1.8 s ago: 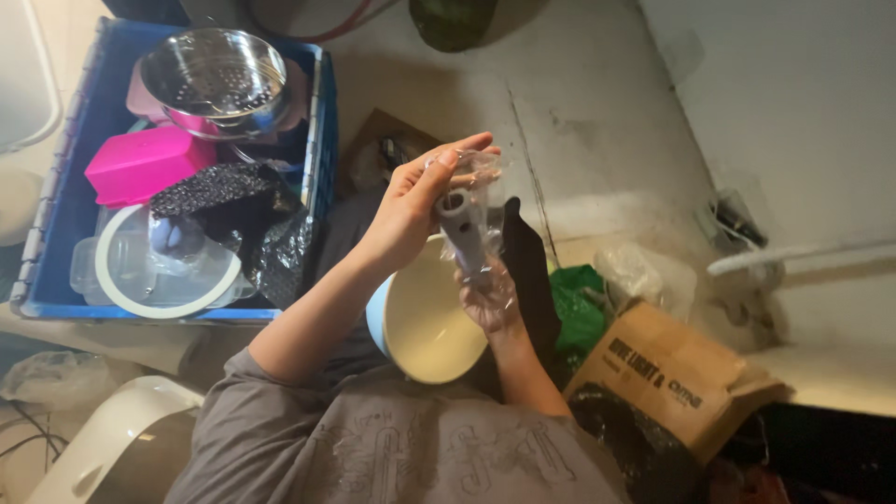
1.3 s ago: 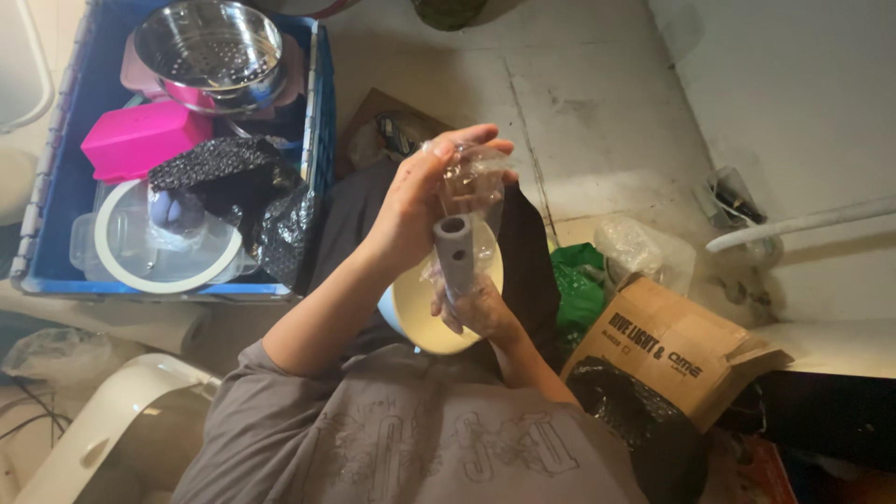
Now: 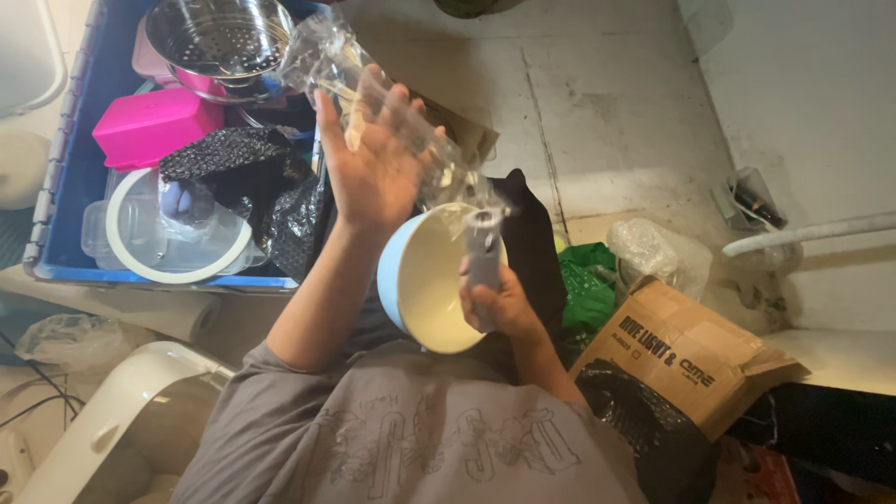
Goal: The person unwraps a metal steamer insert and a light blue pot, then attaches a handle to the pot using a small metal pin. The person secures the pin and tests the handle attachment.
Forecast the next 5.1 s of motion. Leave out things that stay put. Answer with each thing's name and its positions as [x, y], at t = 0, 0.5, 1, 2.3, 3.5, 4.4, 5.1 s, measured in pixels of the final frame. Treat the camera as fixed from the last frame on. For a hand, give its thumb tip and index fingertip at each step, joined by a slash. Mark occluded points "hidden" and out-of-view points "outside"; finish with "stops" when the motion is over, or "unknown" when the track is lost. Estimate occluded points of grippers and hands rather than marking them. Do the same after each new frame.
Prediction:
light blue pot with cream interior: [434, 280] [434, 280] [434, 280] [434, 280] [434, 280] [438, 283] [463, 192]
lavender pot handle: [483, 263] [521, 242] [551, 237] [443, 201] [448, 225] [357, 208] [340, 209]
clear plastic wrapper: [388, 119] [420, 134] [416, 110] hidden hidden hidden hidden
small mint green handle collar: hidden hidden hidden [530, 205] [473, 174] [370, 155] [366, 172]
left hand: [321, 110]/[379, 81] [350, 98]/[410, 89] [385, 110]/[373, 64] [481, 192]/[479, 179] [455, 167]/[472, 172] [350, 159]/[361, 157] [370, 182]/[362, 154]
right hand: [475, 290]/[464, 269] [499, 262]/[503, 244] [522, 251]/[539, 234] [578, 204]/[565, 215] [526, 223]/[525, 202] [477, 246]/[485, 228] [502, 238]/[493, 234]

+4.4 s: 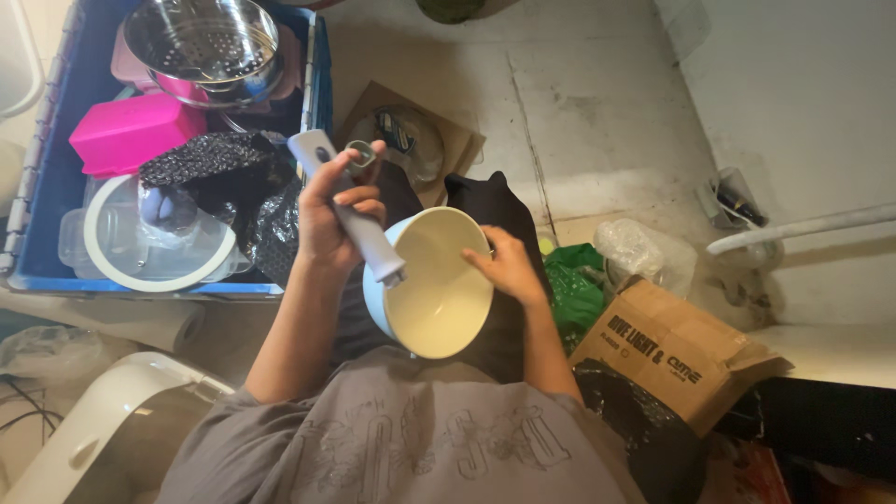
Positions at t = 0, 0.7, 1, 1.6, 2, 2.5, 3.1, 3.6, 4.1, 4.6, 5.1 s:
light blue pot with cream interior: [428, 283] [453, 193] [449, 206] [439, 226] [432, 228] stops
lavender pot handle: [347, 207] [330, 208] [349, 210] [350, 192] [434, 243] [422, 231] [332, 208] [341, 227] [345, 231] [344, 207] [351, 213]
small mint green handle collar: [360, 154] [356, 171] [361, 159] [353, 140] [477, 230] [473, 234] [474, 229] [464, 242] [461, 240] [464, 245] [453, 252]
left hand: [340, 158]/[351, 156] [360, 181]/[352, 153] [347, 162]/[359, 147] [350, 158]/[342, 117] [480, 256]/[476, 212] [473, 264]/[476, 219] [271, 181]/[288, 180] [281, 207]/[306, 201] [297, 203]/[319, 206] [274, 170]/[309, 176] [290, 172]/[324, 179]
right hand: [467, 246]/[475, 228] [492, 238]/[483, 235] [490, 251]/[481, 248] [481, 245]/[500, 233] [494, 255]/[508, 196] [500, 240]/[483, 212] [485, 246]/[482, 211] [467, 263]/[469, 227] [453, 257]/[464, 225] [459, 248]/[482, 234] [448, 254]/[465, 254]

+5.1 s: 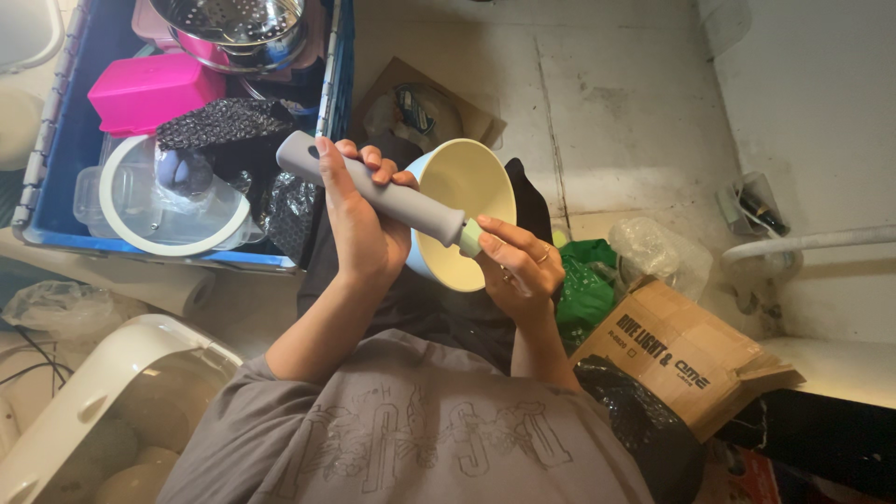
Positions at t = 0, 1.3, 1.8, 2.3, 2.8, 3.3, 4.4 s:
lavender pot handle: [372, 190] [384, 239] [369, 208] [385, 208] [384, 208] [362, 203] [317, 202]
small mint green handle collar: [472, 237] [420, 227] [395, 210] [408, 208] stops
left hand: [314, 145]/[347, 155] [407, 257]/[402, 213] [396, 226]/[384, 204] [409, 226]/[401, 198] [404, 232]/[400, 202] [383, 223]/[380, 186] [286, 184]/[300, 179]
right hand: [467, 238]/[485, 239] [431, 226]/[409, 226] [458, 213]/[443, 210] [465, 212]/[455, 206] [406, 232]/[406, 189] [404, 233]/[403, 207] [404, 233]/[401, 203]

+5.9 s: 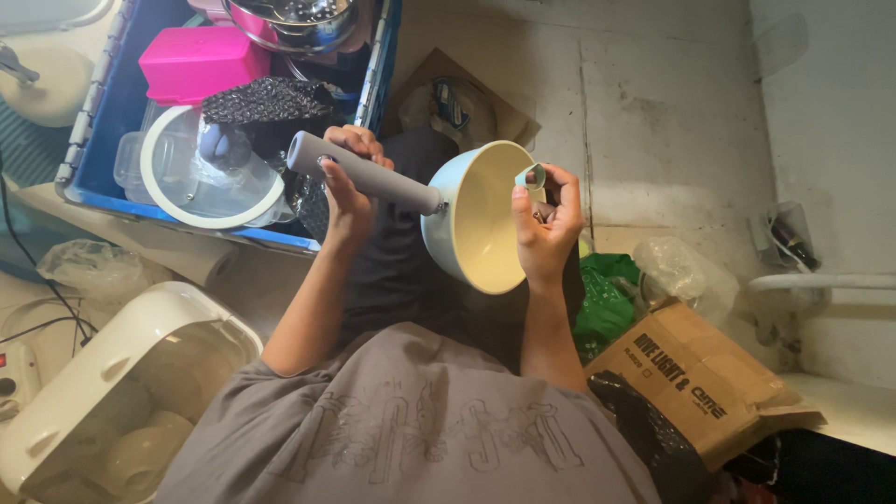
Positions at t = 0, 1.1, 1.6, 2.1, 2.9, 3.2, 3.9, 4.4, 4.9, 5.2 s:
lavender pot handle: [365, 174] [371, 172] [375, 175] [335, 171] [406, 210] [409, 212] [379, 200] [360, 180] [292, 206] [331, 218]
small mint green handle collar: [531, 178] [524, 179] [518, 183] [536, 190] [468, 246] [475, 244] [513, 208] [542, 211] [580, 218] [573, 215]
small metal screw pin: [542, 214] [537, 215] hidden hidden [490, 279] [496, 280] hidden hidden hidden hidden
left hand: [323, 165]/[357, 149] [364, 184]/[358, 142] [388, 175]/[361, 147] [378, 172]/[336, 145] [435, 224]/[455, 206] [435, 226]/[444, 200] [339, 153]/[379, 152] [327, 153]/[343, 128] [220, 155]/[261, 152] [248, 162]/[307, 175]
right hand: [520, 187]/[537, 168] [515, 188]/[531, 170] [510, 194]/[524, 177] [544, 198]/[534, 186] [455, 256]/[482, 229] [462, 254]/[493, 226] [505, 221]/[520, 190] [533, 212]/[534, 201] [590, 196]/[582, 199] [587, 197]/[575, 202]

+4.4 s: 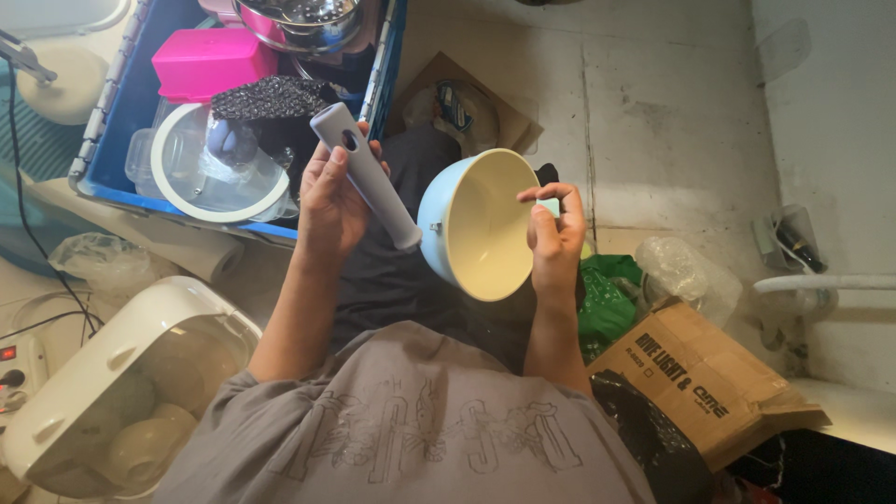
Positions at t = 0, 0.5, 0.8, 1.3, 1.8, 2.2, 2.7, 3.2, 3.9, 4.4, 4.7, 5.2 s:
light blue pot with cream interior: [479, 224] [479, 224] [479, 224] [479, 224] [474, 231] [471, 224] [469, 193] [482, 186] [473, 221] [479, 244] [481, 245] [486, 256]
lavender pot handle: [367, 176] [300, 201] [338, 214] [368, 187] [359, 171] [336, 171] [324, 171] [363, 182] [377, 188] [412, 201] [415, 199] [428, 190]
small mint green handle collar: [546, 209] [584, 217] [578, 213] hidden hidden hidden hidden hidden hidden hidden hidden hidden
left hand: [336, 149]/[351, 125] [232, 151]/[271, 148] [258, 158]/[315, 171] [296, 160]/[337, 149] [315, 158]/[332, 137] [290, 158]/[317, 135] [323, 154]/[333, 139] [379, 162]/[379, 155] [411, 203]/[400, 169] [441, 221]/[431, 182] [443, 222]/[432, 185] [444, 229]/[432, 191]
right hand: [537, 210]/[539, 199] [595, 195]/[586, 198] [592, 196]/[580, 201] [570, 193]/[571, 194] [526, 212]/[535, 220] [527, 226]/[522, 235] [498, 251]/[501, 260] [515, 249]/[516, 255] [540, 244]/[546, 249] [508, 266]/[493, 240] [496, 282]/[495, 279] [590, 310]/[571, 306]

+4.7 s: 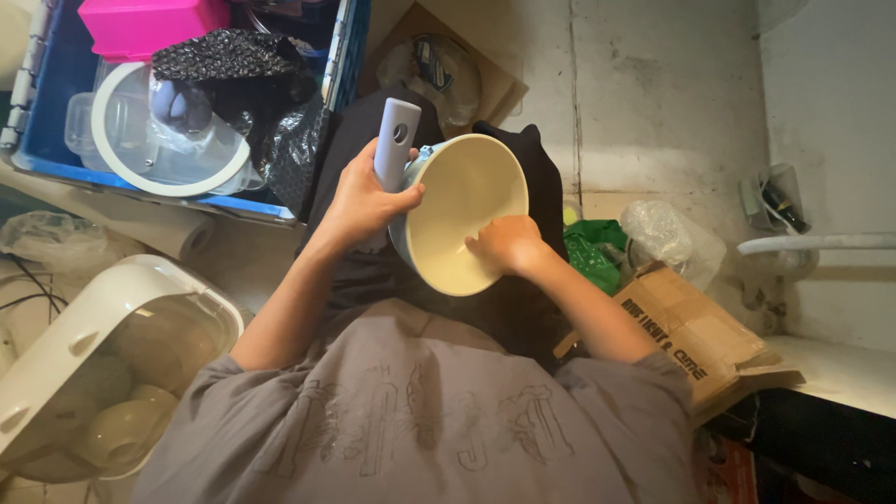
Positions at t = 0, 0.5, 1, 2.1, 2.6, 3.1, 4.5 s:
light blue pot with cream interior: [461, 214] [464, 227] [473, 283] stops
lavender pot handle: [391, 165] [404, 155] [441, 189] [452, 274] [377, 118] [434, 158] [441, 160]
small mint green handle collar: hidden hidden [583, 203] [532, 147] [550, 169] [575, 185] [562, 208]
small metal screw pin: hidden hidden hidden hidden [540, 199] [558, 189] [524, 220]
left hand: [421, 189]/[409, 150] [422, 197]/[408, 156] [429, 215]/[456, 180] [442, 291]/[467, 256] [325, 108]/[369, 83] [408, 139]/[441, 135] [423, 142]/[446, 140]
right hand: [479, 251]/[478, 248] [575, 278]/[555, 275] [570, 209]/[571, 193] [552, 136]/[525, 133] [559, 179]/[549, 149] [582, 185]/[576, 178] [535, 198]/[548, 198]

